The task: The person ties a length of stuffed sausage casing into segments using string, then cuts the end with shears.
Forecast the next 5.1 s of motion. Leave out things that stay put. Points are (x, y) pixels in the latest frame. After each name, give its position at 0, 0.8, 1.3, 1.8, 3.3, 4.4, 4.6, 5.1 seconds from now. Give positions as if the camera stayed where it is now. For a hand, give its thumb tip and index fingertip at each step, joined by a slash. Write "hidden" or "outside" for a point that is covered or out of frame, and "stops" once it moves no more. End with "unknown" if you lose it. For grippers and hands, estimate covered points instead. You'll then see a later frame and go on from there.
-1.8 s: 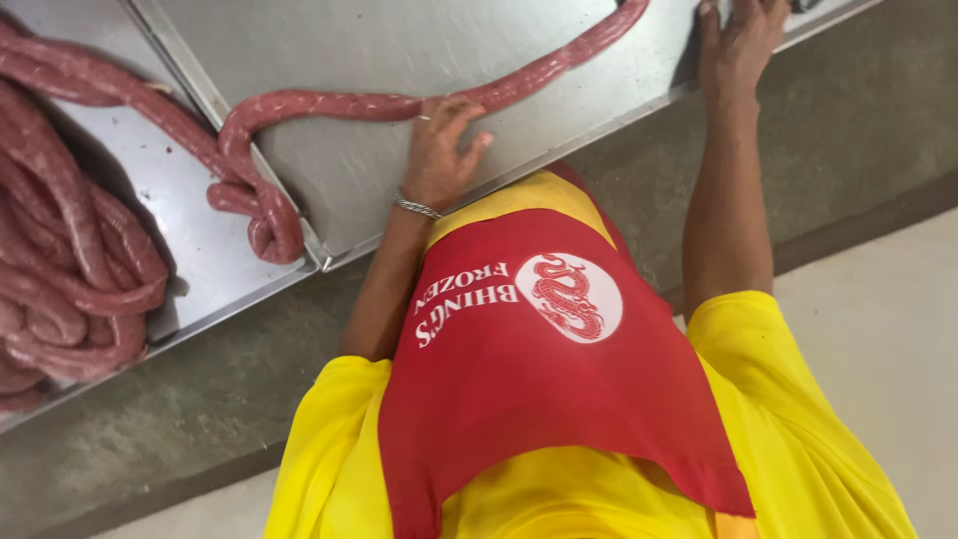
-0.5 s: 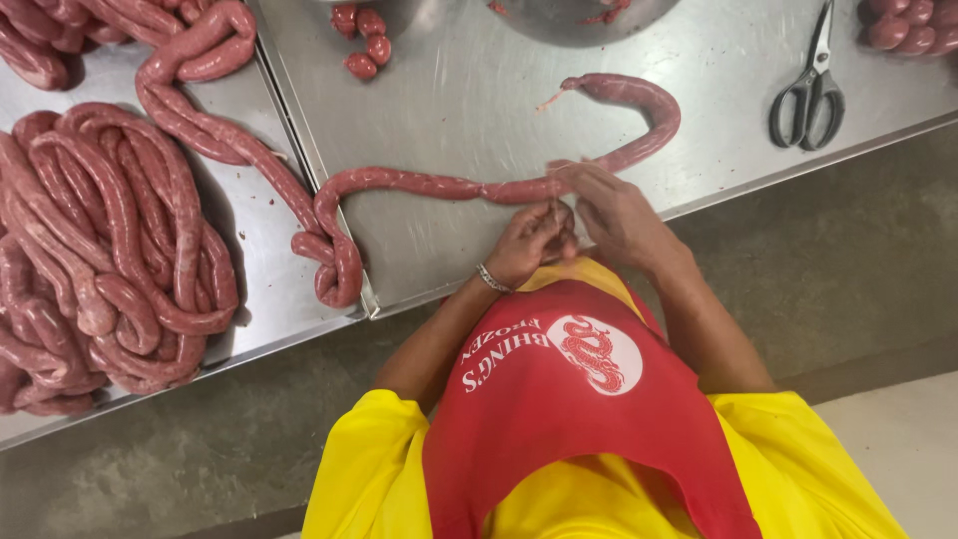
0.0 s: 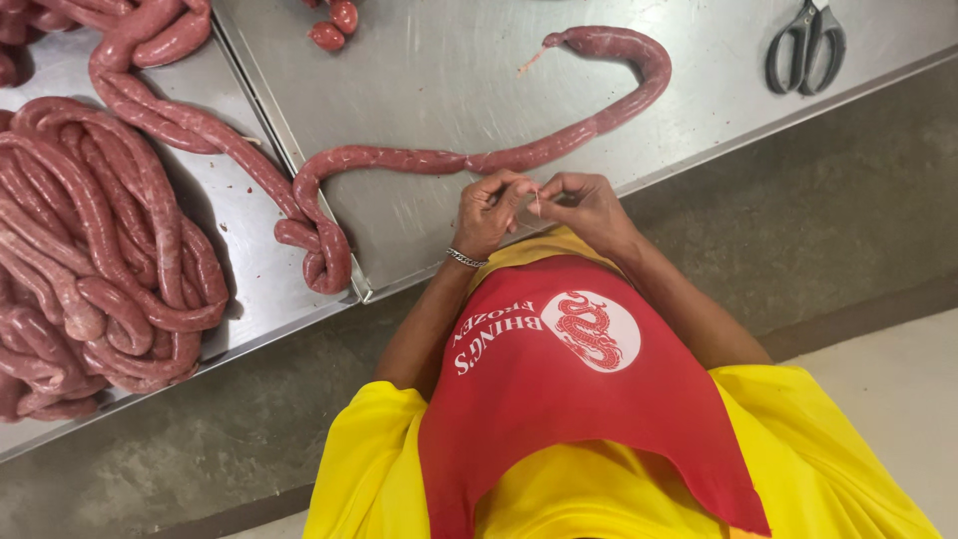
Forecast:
long stuffed sausage casing: (434, 162) (437, 167) (344, 198) (353, 200) (361, 199) (376, 196) stops
thin white string: (536, 199) hidden hidden hidden hidden (556, 172) (554, 166) hidden
left hand: (524, 186)/(533, 185) (555, 176)/(546, 160) (471, 199)/(424, 150) (504, 245)/(468, 222) (509, 229)/(495, 201) (532, 172)/(504, 120) (523, 165)/(512, 119) (538, 177)/(534, 133)
right hand: (535, 206)/(537, 204) (675, 127)/(744, 88) (667, 125)/(736, 83) (668, 126)/(747, 80) (557, 178)/(546, 171) (557, 139)/(556, 136) (552, 130)/(550, 130) (566, 129)/(565, 128)

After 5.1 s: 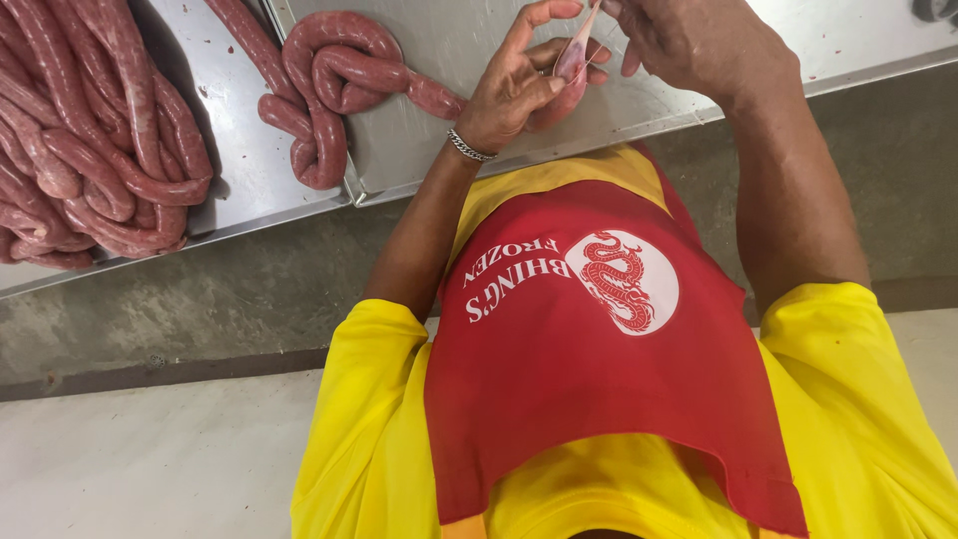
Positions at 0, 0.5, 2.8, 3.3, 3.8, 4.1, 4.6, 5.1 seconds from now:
long stuffed sausage casing: (364, 70) (364, 72) (366, 86) (363, 90) (355, 91) stops
thin white string: hidden hidden (600, 73) (615, 83) (630, 103) (702, 164) (680, 150) (569, 86)
left hand: (565, 77)/(572, 14) (580, 33)/(597, 38) (556, 88)/(572, 102) (551, 66)/(567, 80) (536, 57)/(544, 73) (511, 37)/(517, 49) (517, 27)/(531, 39) (573, 84)/(563, 37)
right hand: (615, 14)/(615, 13) (632, 31)/(613, 7) (625, 11)/(622, 36) (638, 94)/(646, 81) (821, 154)/(803, 168) (816, 199)/(805, 204) (776, 216)/(777, 236) (597, 72)/(584, 84)

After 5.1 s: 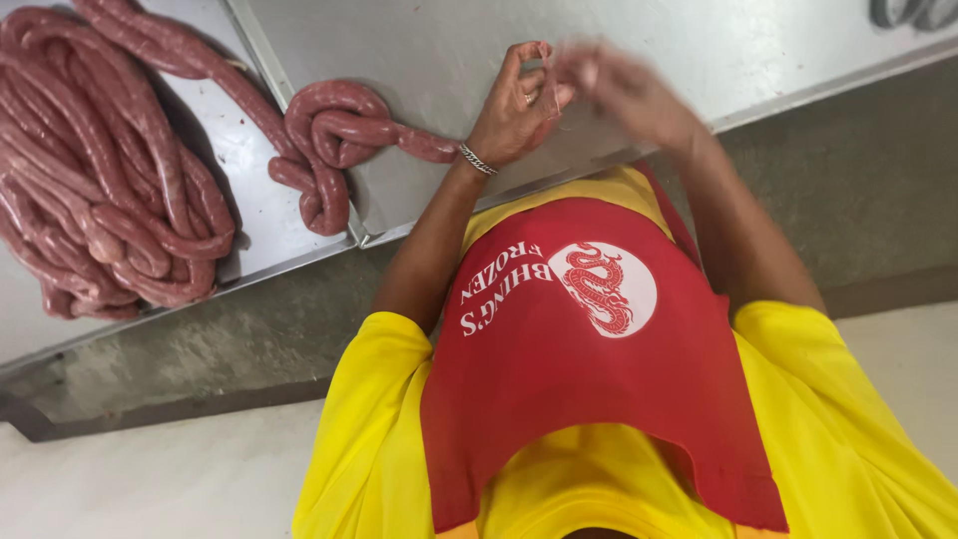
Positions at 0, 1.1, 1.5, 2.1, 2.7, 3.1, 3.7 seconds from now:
thin white string: (555, 102) (688, 184) (655, 158) (609, 123) (715, 171) (729, 152) (650, 126)
left hand: (562, 98)/(548, 57) (509, 83)/(521, 89) (571, 104)/(562, 50) (558, 113)/(572, 79) (513, 77)/(523, 88) (510, 44)/(518, 59) (473, 160)/(462, 133)
right hand: (576, 85)/(569, 97) (785, 187)/(791, 192) (585, 136)/(598, 140) (608, 88)/(617, 94) (880, 189)/(856, 166) (788, 177)/(782, 191) (711, 112)/(763, 43)

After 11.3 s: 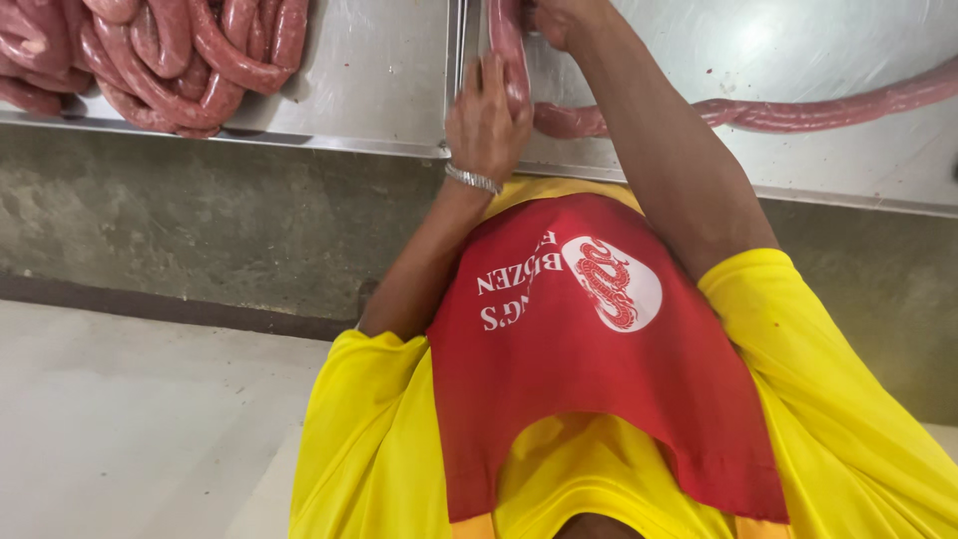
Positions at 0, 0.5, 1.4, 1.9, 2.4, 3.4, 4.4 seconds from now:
long stuffed sausage casing: (551, 120) (535, 120) (509, 121) (444, 105) (543, 123) (554, 141) (613, 108)

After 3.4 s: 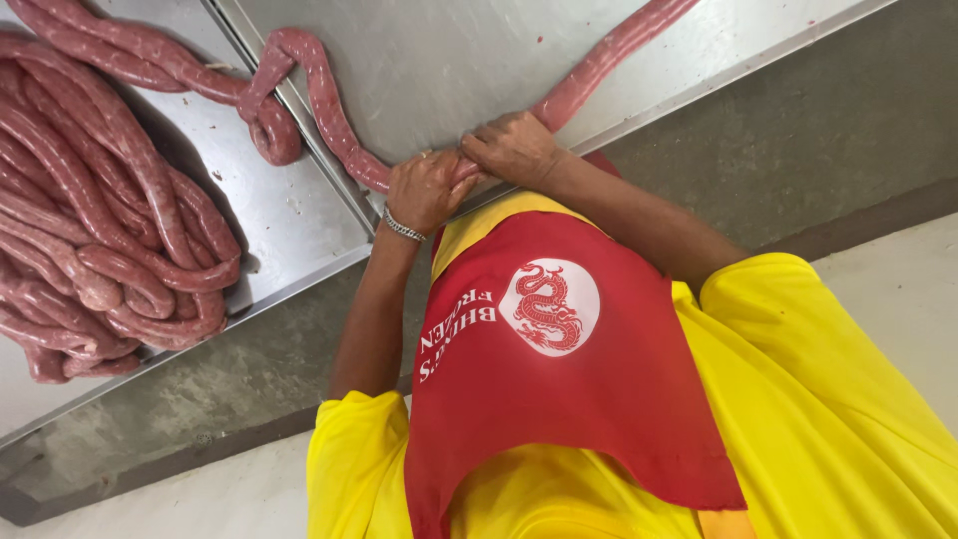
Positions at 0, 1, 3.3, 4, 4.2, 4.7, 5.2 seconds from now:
long stuffed sausage casing: (464, 168) (491, 111) (494, 143) (465, 186) (461, 169) (472, 159) (472, 147)
left hand: (476, 178)/(452, 169) (497, 161)/(460, 113) (480, 204)/(436, 201) (470, 183)/(452, 182) (452, 181)/(440, 183) (445, 187)/(434, 179) (424, 193)/(420, 181)
right hand: (472, 161)/(478, 145) (591, 78)/(601, 75) outside (468, 173)/(473, 163) (476, 132)/(475, 124) (495, 96)/(524, 94) (536, 64)/(561, 62)

